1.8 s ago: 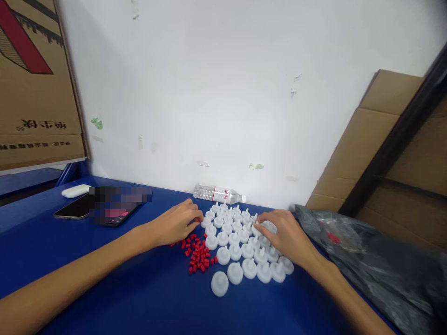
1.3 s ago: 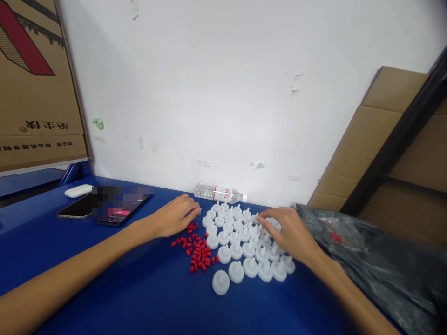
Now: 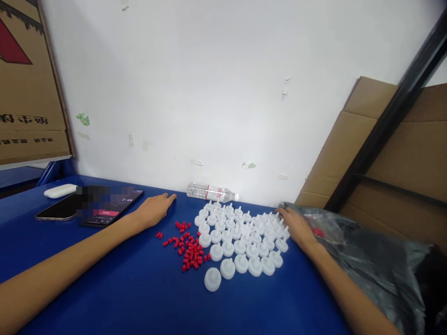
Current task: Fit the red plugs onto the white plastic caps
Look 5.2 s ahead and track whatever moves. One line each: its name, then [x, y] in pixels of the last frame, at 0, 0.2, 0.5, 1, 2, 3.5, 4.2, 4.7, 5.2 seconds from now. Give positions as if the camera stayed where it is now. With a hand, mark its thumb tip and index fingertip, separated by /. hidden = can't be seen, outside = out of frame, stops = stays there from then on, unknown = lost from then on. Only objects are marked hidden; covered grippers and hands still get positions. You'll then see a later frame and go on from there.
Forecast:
right hand: [275, 221]/[277, 214] [273, 221]/[274, 213] [273, 220]/[274, 214] [264, 220]/[264, 213] [265, 221]/[269, 219] stops

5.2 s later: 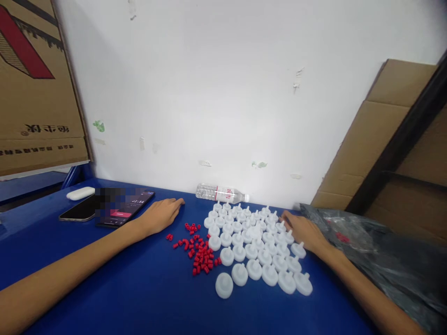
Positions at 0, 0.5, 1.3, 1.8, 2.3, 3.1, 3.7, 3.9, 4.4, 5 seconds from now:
white plastic cap: [224, 286] [224, 286] [224, 286] [224, 286] [224, 286] [237, 274] [235, 276] [235, 272] [236, 280] [219, 251]
small red plug: [170, 236] [170, 236] [169, 237] hidden hidden [225, 277] [223, 277] [222, 277] [219, 277] [195, 235]
left hand: [179, 207]/[183, 205] [179, 207]/[182, 206] [168, 245]/[172, 235] [177, 233]/[175, 232] [208, 241]/[214, 240] [225, 280]/[229, 277] [222, 283]/[227, 288] [221, 272]/[222, 273] [218, 278]/[218, 290] [205, 247]/[198, 264]
right hand: [279, 224]/[284, 223] [280, 220]/[284, 223] [281, 220]/[284, 223] [286, 213]/[288, 217] [244, 270]/[242, 254] [238, 279]/[234, 277] [236, 288]/[227, 273] [238, 279]/[228, 264] [236, 291]/[245, 304] [237, 278]/[237, 259]

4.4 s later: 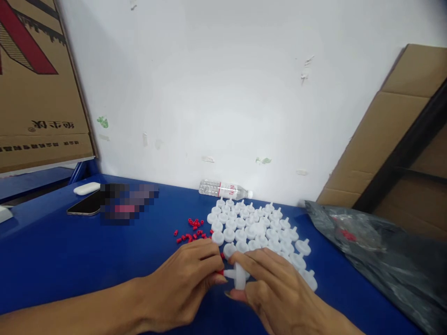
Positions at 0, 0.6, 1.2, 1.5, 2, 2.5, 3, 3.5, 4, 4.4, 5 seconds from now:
white plastic cap: [238, 275] [220, 246] [180, 211] stops
white plastic cap: hidden [241, 269] [234, 284] [235, 286] [234, 272] [240, 253] [237, 261] [232, 280] [220, 241] [207, 235] [187, 227]
small red plug: [221, 273] [196, 230] [181, 204] stops
small red plug: [176, 233] [176, 233] [176, 233] [176, 233] [190, 240] [205, 248] [222, 256] hidden hidden hidden hidden
left hand: [220, 273]/[220, 285] [207, 242]/[200, 259] [180, 203]/[172, 207] [181, 212]/[171, 219] [181, 226]/[169, 235] [207, 241]/[219, 238] [220, 261]/[229, 250] [216, 272]/[216, 284] [210, 234]/[218, 234] [182, 212]/[176, 217] [186, 223]/[192, 221]
right hand: [238, 287]/[248, 300] [240, 274]/[240, 255] [234, 282]/[237, 273] [231, 305]/[243, 287] [236, 283]/[232, 269] [240, 262]/[236, 241] [237, 274]/[232, 245] [226, 294]/[225, 263] [234, 266]/[232, 239] [236, 263]/[225, 249] [239, 259]/[230, 254]

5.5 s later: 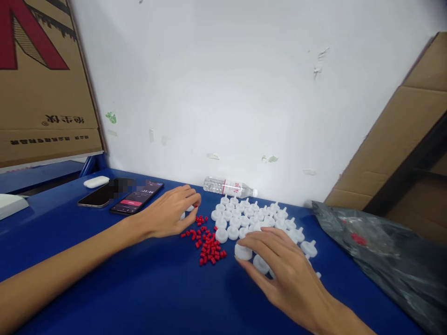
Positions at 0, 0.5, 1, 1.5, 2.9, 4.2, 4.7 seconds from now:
white plastic cap: [243, 251] [241, 253] [237, 260] [237, 262] [195, 209] hidden [190, 209]
small red plug: hidden hidden [222, 251] [224, 256] hidden hidden [191, 203]
left hand: [196, 209]/[197, 212] [219, 248]/[222, 251] [220, 248]/[222, 251] [223, 256]/[226, 255] [195, 204]/[197, 207] [201, 213]/[203, 215] [222, 246]/[229, 245]
right hand: [246, 258]/[239, 249] [247, 271]/[229, 259] [244, 272]/[231, 247] [246, 273]/[234, 247] [253, 243]/[240, 239] [245, 253]/[234, 240] [246, 260]/[235, 256]

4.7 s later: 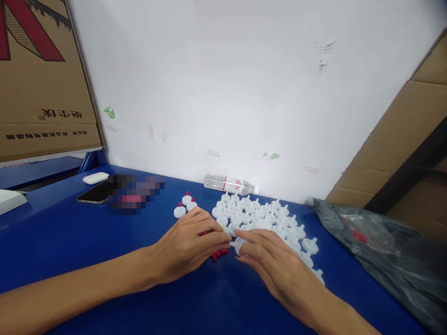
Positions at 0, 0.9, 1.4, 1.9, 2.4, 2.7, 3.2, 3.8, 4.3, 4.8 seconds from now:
white plastic cap: [240, 246] [239, 253] [227, 215] [201, 204] [200, 208] stops
white plastic cap: [246, 232] [246, 232] [246, 232] [246, 232] [246, 232] [244, 234] [255, 253] [248, 246] [245, 245] [243, 250]
small red plug: hidden [228, 251] hidden hidden hidden hidden [201, 201] hidden hidden [201, 201]
left hand: [224, 244]/[231, 243] [229, 252]/[224, 258] [216, 216]/[225, 213] [198, 201]/[203, 202] [199, 206]/[202, 208] [200, 212]/[205, 214] [200, 213]/[203, 217] [205, 207]/[206, 207] [213, 228]/[221, 231] [218, 241]/[233, 242]
right hand: [249, 258]/[238, 253] [252, 261]/[244, 275] [250, 248]/[241, 232] [244, 254]/[235, 233] [248, 246]/[240, 229] [247, 247]/[240, 232] [245, 251]/[250, 251] [249, 249]/[238, 242] [249, 251]/[240, 239] [245, 258]/[240, 250]

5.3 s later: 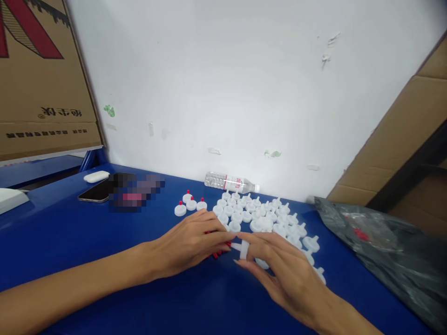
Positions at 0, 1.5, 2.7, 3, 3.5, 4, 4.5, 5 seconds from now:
white plastic cap: [243, 249] [178, 199] [175, 200] [175, 200] [175, 200] [175, 200] hidden hidden
white plastic cap: [235, 227] [235, 232] [246, 245] [245, 248] [242, 249] [240, 257] [203, 191] [184, 195]
small red plug: [229, 244] hidden [176, 193] [176, 193] [176, 193] [176, 193] hidden hidden
small red plug: hidden hidden hidden [228, 242] [229, 244] [228, 253] [196, 189] hidden
left hand: [227, 246]/[235, 242] [180, 192]/[175, 197] [213, 213]/[223, 210] [228, 242]/[234, 241] [230, 250]/[235, 249] [229, 254]/[225, 267] [199, 191]/[200, 190] [185, 183]/[180, 191]
right hand: [247, 261]/[246, 260] [239, 260]/[231, 232] [249, 252]/[236, 239] [248, 256]/[239, 240] [251, 260]/[241, 260] [248, 266]/[243, 276] [260, 231]/[254, 235] [258, 233]/[252, 230]

